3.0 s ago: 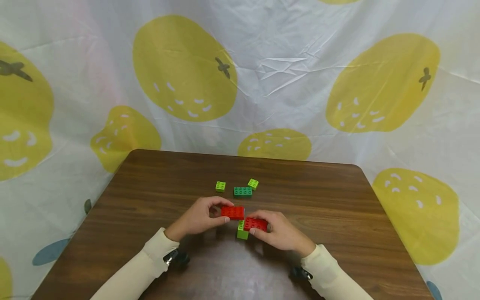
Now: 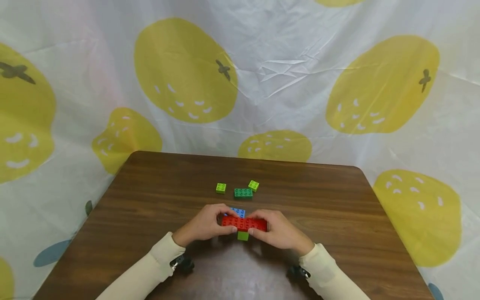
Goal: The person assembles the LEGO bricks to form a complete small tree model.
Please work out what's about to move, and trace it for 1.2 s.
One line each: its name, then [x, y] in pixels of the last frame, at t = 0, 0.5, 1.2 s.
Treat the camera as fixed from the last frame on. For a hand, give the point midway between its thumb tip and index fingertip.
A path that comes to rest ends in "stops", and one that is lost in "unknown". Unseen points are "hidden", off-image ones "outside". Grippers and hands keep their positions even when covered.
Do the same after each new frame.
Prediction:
right hand: [249, 221] [251, 211] [247, 205]

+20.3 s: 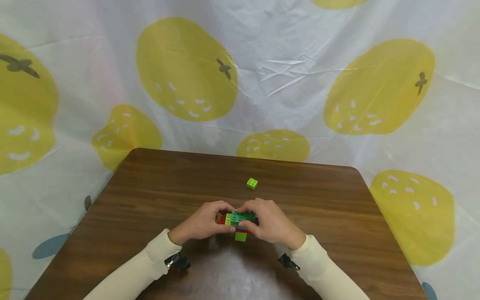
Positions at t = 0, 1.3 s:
right hand: [240, 215] [250, 186]

